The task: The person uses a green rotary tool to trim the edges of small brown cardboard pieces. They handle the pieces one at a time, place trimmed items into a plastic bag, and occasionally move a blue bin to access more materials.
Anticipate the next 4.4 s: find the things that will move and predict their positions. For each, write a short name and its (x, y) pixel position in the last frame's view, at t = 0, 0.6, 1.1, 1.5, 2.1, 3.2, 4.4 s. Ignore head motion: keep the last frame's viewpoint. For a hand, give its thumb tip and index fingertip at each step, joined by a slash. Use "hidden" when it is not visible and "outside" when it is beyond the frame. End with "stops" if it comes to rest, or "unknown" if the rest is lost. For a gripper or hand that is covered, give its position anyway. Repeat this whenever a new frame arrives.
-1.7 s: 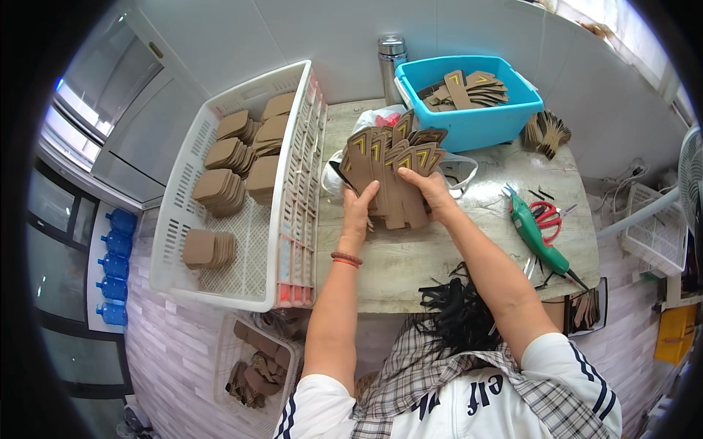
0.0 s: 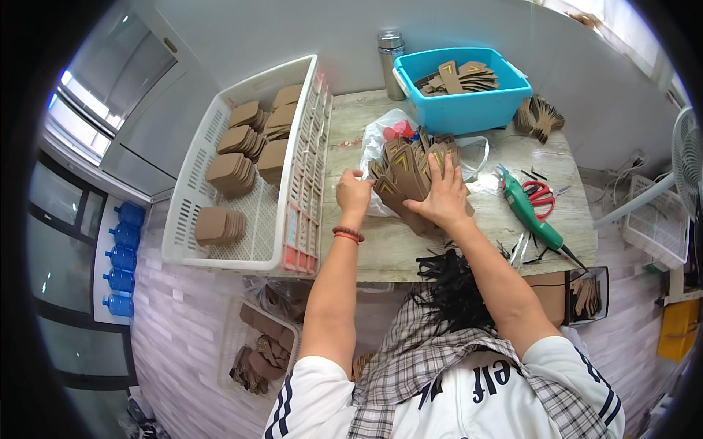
stack of brown pieces: (417, 181) (429, 177) (439, 174) (442, 174) (448, 175) (454, 174) (447, 185)
white plastic bag with red and blue logo: (382, 143) (383, 141) (382, 140) (380, 138) (386, 132) (394, 138) (358, 180)
left hand: (369, 181)/(360, 177) (359, 181)/(355, 178) (347, 148)/(347, 141) (351, 151)/(351, 153) (366, 153)/(363, 150) (393, 127)/(394, 120) (396, 108)/(389, 111)
right hand: (410, 205)/(434, 155) (410, 207)/(430, 157) (410, 207)/(430, 159) (409, 208)/(427, 160) (409, 210)/(427, 161) (408, 213)/(422, 165) (403, 234)/(401, 183)

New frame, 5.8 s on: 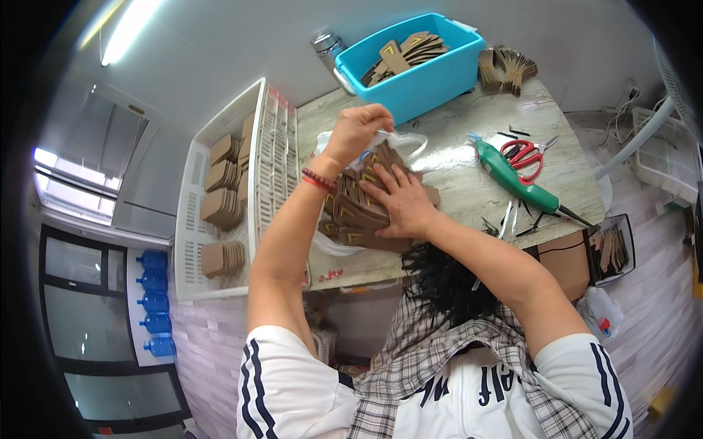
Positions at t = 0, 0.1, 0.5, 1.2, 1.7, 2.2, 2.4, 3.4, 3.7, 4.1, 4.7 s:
stack of brown pieces: (368, 203) (370, 209) (351, 217) (347, 202) (345, 190) (345, 190) (345, 190) (379, 180) (369, 181) (362, 198) (362, 198)
white plastic bag with red and blue logo: (368, 151) (346, 148) (334, 163) (330, 174) (334, 168) (337, 152) (335, 159) (344, 186) (337, 180) (340, 186) (357, 176)
left hand: (386, 123)/(388, 123) (374, 136)/(373, 131) (321, 223)/(318, 221) (380, 246)/(374, 244) (401, 201)/(393, 194) (366, 177)/(359, 180) (349, 211)/(354, 201) (317, 198)/(337, 184) (310, 211)/(329, 186) (316, 188)/(342, 183) (400, 167)/(405, 170)
right hand: (383, 230)/(364, 182) (380, 229)/(363, 180) (380, 227)/(364, 176) (360, 172)/(374, 154) (402, 134)/(399, 140) (421, 139)/(411, 151) (427, 167)/(406, 158) (379, 221)/(400, 195) (356, 184)/(373, 172) (453, 193)/(452, 179) (385, 198)/(384, 199)

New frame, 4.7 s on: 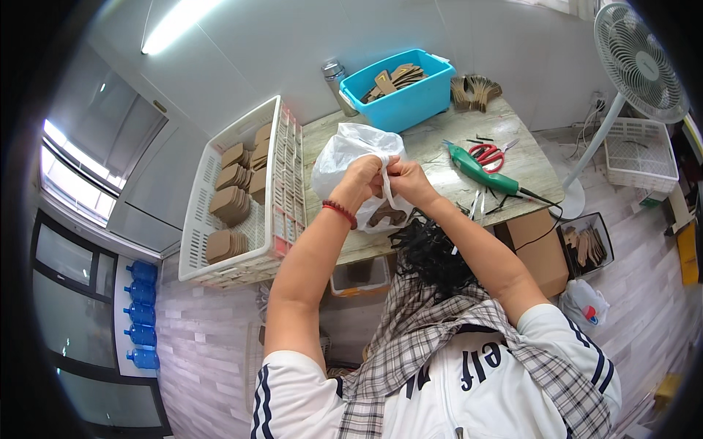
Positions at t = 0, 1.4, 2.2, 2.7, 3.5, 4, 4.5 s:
white plastic bag with red and blue logo: (357, 167) (350, 182) (349, 188) (457, 156) (557, 353) (546, 351) (542, 353)
left hand: (389, 161)/(393, 165) (360, 177)/(367, 176) (357, 188)/(358, 191) (313, 247)/(315, 243) (349, 220)/(349, 221) (372, 211)/(370, 210) (361, 207)/(359, 207)
right hand: (379, 182)/(378, 184) (366, 196)/(366, 193) (356, 209)/(354, 199) (506, 124)/(511, 115) (567, 361)/(570, 363) (539, 365)/(541, 368) (580, 317)/(585, 311)

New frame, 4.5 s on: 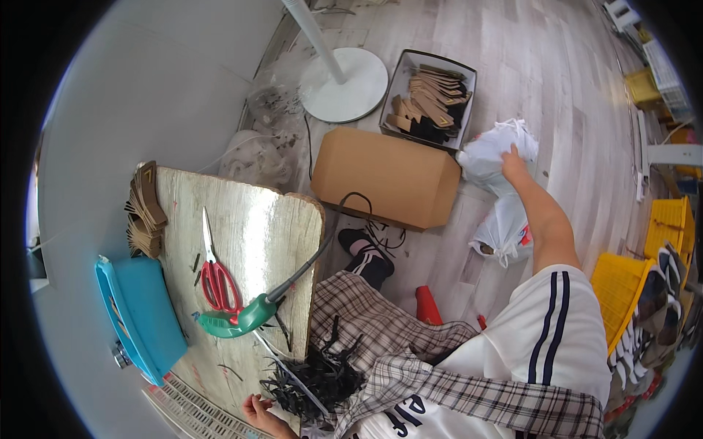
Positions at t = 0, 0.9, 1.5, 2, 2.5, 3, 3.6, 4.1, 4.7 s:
white plastic bag with red and blue logo: (497, 156) (501, 165) (514, 290) outside (203, 416) (187, 388) (196, 407) (198, 402) (198, 401)
brown piece with yellow mark: hidden hidden hidden (136, 341) (136, 341) (136, 341) (136, 341) (136, 341) (119, 333)
left hand: (254, 399)/(253, 397) (246, 401)/(246, 398) (282, 414)/(278, 409) outside (256, 421)/(245, 426) (230, 378)/(220, 389) (234, 431)/(229, 430) (246, 429)/(241, 428) (225, 420)/(219, 417)
right hand: (506, 164)/(504, 151) (529, 151)/(527, 150) (581, 158)/(573, 148) unknown

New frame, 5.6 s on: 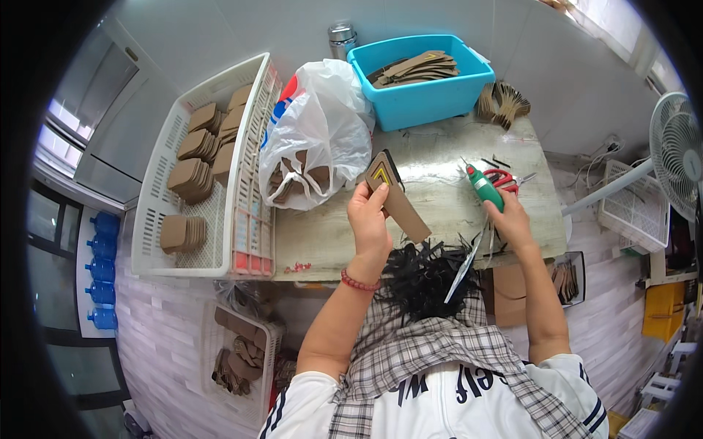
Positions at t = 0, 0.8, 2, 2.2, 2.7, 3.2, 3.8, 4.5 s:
brown piece with yellow mark: (397, 198) (420, 202) (441, 221) (446, 232) (430, 244) (411, 245) (406, 226) (408, 242)
green rotary cutting tool: (484, 189) (467, 245) (474, 242) (477, 239) (479, 242) (477, 246) (479, 257) (475, 261)
left hand: (383, 183)/(386, 176) (408, 193)/(409, 192) (437, 212)/(440, 213) (441, 219)/(443, 220) (427, 219)/(433, 217) (419, 222)/(423, 225) (418, 221)/(418, 221) (423, 238)/(423, 238)
right hand: (489, 204)/(500, 191) (472, 269)/(476, 263) (478, 265)/(480, 258) (480, 263)/(481, 256) (481, 266)/(485, 258) (481, 273)/(487, 259) (487, 282)/(492, 268) (485, 286)/(485, 270)

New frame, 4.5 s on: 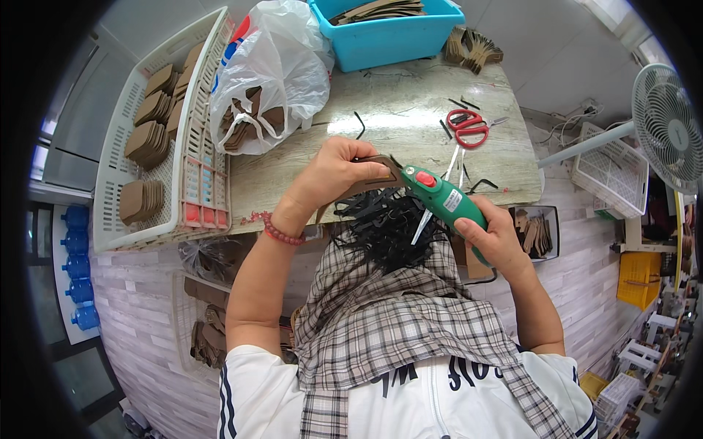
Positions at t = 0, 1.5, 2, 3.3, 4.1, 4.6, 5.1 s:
brown piece with yellow mark: (368, 176) (363, 140) (379, 149) (358, 88) (393, 3) stops
green rotary cutting tool: (444, 199) (442, 206) (445, 201) (464, 172) (433, 149) (441, 154) (441, 154)
left hand: (384, 171)/(384, 172) (388, 159)/(388, 153) (405, 173)/(407, 167) (381, 91)/(382, 93) (282, 123)/(269, 105) (282, 131)/(258, 104) (292, 149)/(273, 127)
right hand: (456, 223)/(455, 208) (448, 232)/(453, 221) (450, 226)/(457, 215) (461, 192)/(480, 178) (429, 171)/(445, 141) (417, 30)/(414, 48) (403, 14)/(410, 34)

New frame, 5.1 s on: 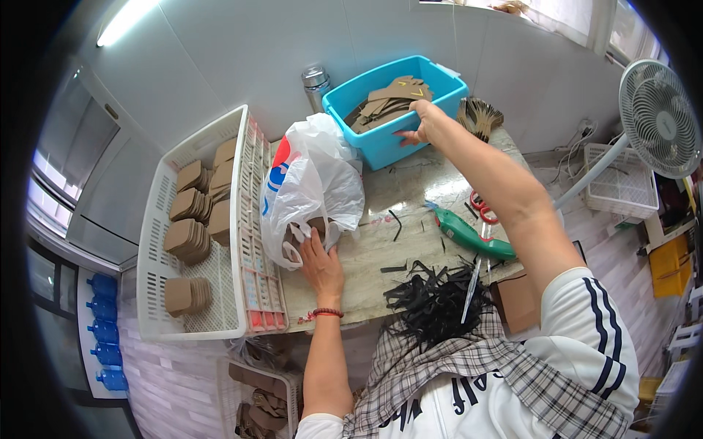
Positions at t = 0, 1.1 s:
blue plastic bin: (393, 110) (609, 311)
left hand: (333, 248)/(314, 230) (310, 236)/(298, 220)
right hand: (410, 103)/(418, 120) (612, 340)/(609, 337)

